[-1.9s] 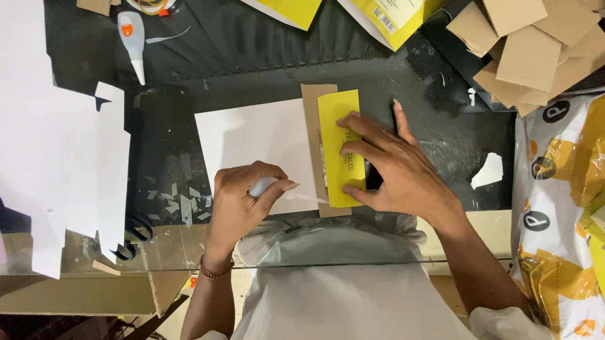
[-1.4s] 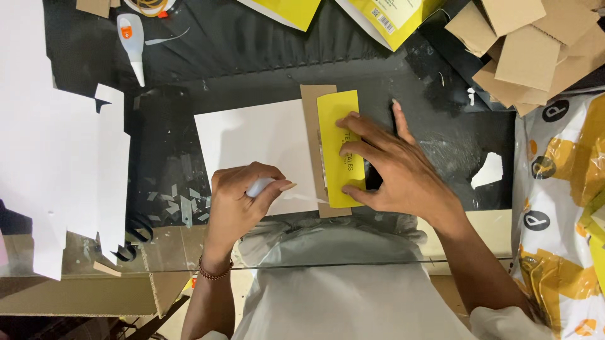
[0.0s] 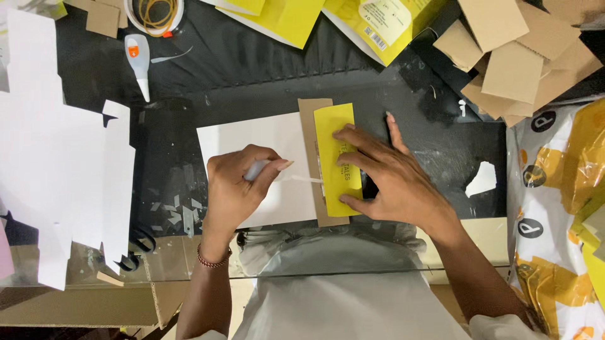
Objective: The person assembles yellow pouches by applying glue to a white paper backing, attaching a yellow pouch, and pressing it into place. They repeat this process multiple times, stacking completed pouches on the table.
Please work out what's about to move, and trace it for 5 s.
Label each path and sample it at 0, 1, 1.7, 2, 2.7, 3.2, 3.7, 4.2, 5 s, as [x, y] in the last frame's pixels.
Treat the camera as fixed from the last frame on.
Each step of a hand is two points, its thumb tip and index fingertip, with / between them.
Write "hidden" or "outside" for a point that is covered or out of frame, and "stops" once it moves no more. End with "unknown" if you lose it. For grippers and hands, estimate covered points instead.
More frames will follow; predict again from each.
translucent glue bottle with long nozzle: [257, 171] [253, 132] [248, 108] [245, 101] [191, 75] [212, 77] [213, 59] stops
yellow paper pouch: [302, 166] [304, 165] [304, 166] [304, 165] [288, 170] [285, 172] [285, 176] [280, 215] [296, 207]
left hand: [288, 160]/[276, 163] [282, 118]/[270, 127] [277, 92]/[267, 99] [271, 82]/[260, 91] [204, 80]/[199, 67] [225, 93]/[203, 78] [217, 201]/[213, 205] [242, 267]/[233, 321] [306, 264]/[264, 203]
right hand: [342, 197]/[343, 168] [343, 196]/[343, 165] [344, 197]/[344, 166] [343, 196]/[343, 166] [343, 199]/[340, 169] [340, 201]/[337, 169] [340, 203]/[339, 174] [336, 234]/[330, 209] [330, 234]/[324, 204]

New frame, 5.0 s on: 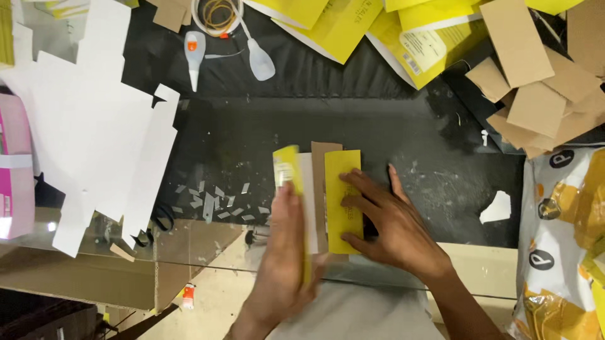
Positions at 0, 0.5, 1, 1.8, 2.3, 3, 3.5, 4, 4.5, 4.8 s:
left hand: [325, 253]/[291, 193] [324, 211]/[321, 175] [332, 206]/[326, 173] [330, 204]/[325, 172] [330, 205]/[325, 173] [335, 240]/[326, 203] [333, 224]/[321, 187] [333, 175]/[318, 137] [324, 145]/[311, 107] [300, 156]/[298, 126]
right hand: [344, 236]/[343, 207] [346, 237]/[346, 207] [347, 235]/[347, 207] [346, 234]/[346, 207] [347, 233]/[347, 207] [349, 234]/[349, 209] [350, 234]/[348, 208] [348, 235]/[348, 208] [349, 235]/[350, 211] [356, 223]/[355, 196]

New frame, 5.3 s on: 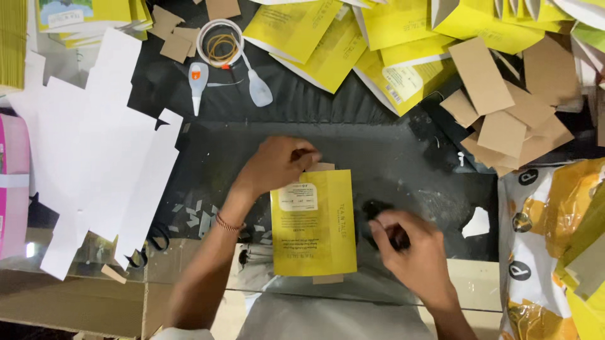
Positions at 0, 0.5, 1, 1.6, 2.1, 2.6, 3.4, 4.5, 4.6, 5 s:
yellow paper pouch: [314, 223] [331, 202] [342, 170] [343, 182] [342, 185] [341, 187] [348, 184] [349, 195] [349, 198] [348, 201]
brown cardboard strip: [320, 167] [309, 151] [285, 173] [285, 185] [284, 185] [284, 185] [286, 191] [289, 198] stops
left hand: [317, 154]/[313, 167] [300, 144]/[310, 149] [280, 177]/[288, 166] [292, 193]/[290, 187] [295, 188]/[292, 193] [292, 190]/[292, 188] [301, 197]/[295, 198] [303, 209]/[296, 216] [300, 210]/[295, 216] [300, 212]/[295, 221]
right hand: [374, 226]/[377, 225] [377, 244]/[379, 247] [394, 215]/[403, 193] [398, 198]/[401, 187] [397, 198]/[399, 189] [394, 201]/[395, 192] [400, 193]/[407, 185] [409, 200]/[402, 174] [414, 196]/[400, 176] [419, 190]/[396, 182]

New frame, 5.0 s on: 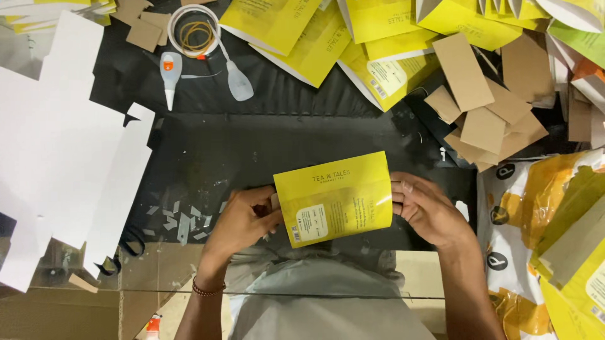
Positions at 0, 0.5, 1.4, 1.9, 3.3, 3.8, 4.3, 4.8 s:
yellow paper pouch: [335, 199] [317, 195] [320, 193] [324, 195] [332, 190] [335, 193] stops
brown cardboard strip: [275, 201] [258, 200] [261, 191] [378, 166] [384, 162] stops
left hand: [286, 213]/[281, 222] [274, 212]/[270, 220] [270, 202]/[263, 188] [276, 205]/[280, 202] [298, 212]/[296, 219] [300, 221]/[302, 213] [310, 232]/[321, 202] [315, 232]/[326, 198]
right hand: [404, 186]/[382, 178] [439, 175]/[424, 170] [386, 189]/[398, 171] [382, 183]/[386, 165] [384, 182]/[387, 158] [376, 183]/[375, 161] [378, 180]/[376, 161] [379, 179]/[376, 159]

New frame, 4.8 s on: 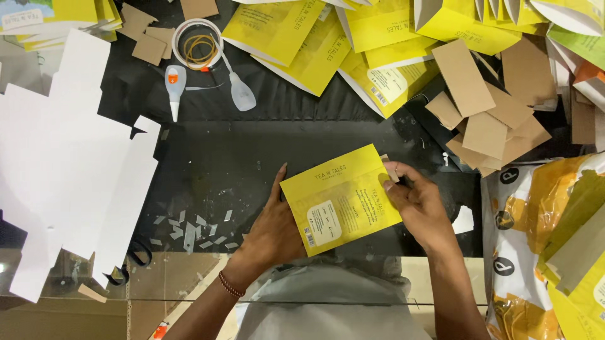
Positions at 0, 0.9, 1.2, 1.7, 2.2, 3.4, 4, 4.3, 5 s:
yellow paper pouch: [341, 199] [345, 205] [346, 207] [345, 209] [380, 174] [349, 183] stops
brown cardboard strip: [389, 169] [387, 159] [386, 160] [319, 185] [250, 210] [242, 202] stops
left hand: [319, 239]/[330, 204] [322, 248]/[331, 205] [322, 248]/[334, 206] [313, 241]/[322, 216] [245, 237]/[241, 205] [269, 228]/[255, 200] [280, 230]/[266, 199] stops
right hand: [382, 184]/[378, 165] [388, 180]/[386, 170] [387, 178]/[386, 174] [387, 176]/[387, 181] [432, 176]/[436, 180] [406, 299]/[445, 246] [411, 255]/[432, 240] [423, 239]/[436, 223] [409, 246]/[442, 255]

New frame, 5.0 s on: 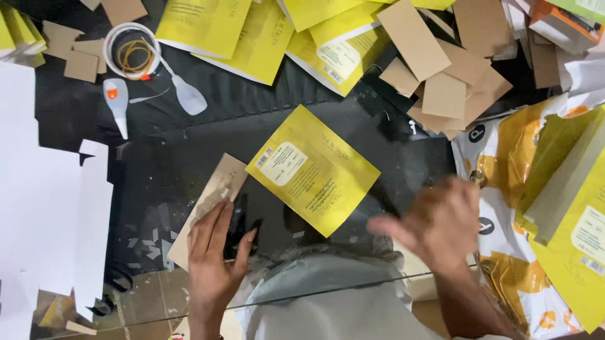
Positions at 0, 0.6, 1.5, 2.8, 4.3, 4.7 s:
yellow paper pouch: [314, 171] [314, 171] [308, 173] [296, 182] hidden hidden
brown cardboard strip: [208, 210] [207, 214] [207, 214] [207, 214] [231, 247] [244, 242]
yellow paper pouch: [575, 250] [575, 250] [575, 250] [575, 250] [327, 169] [332, 170]
left hand: [250, 230]/[231, 204] [349, 299]/[339, 269] [280, 214]/[253, 181] [256, 211]/[231, 166] [218, 283]/[215, 262] [228, 274]/[226, 253]
right hand: [376, 224]/[414, 225] [353, 274]/[372, 249] [334, 184]/[329, 167] [500, 220]/[494, 206] [395, 162]/[396, 166] [398, 164]/[398, 167]

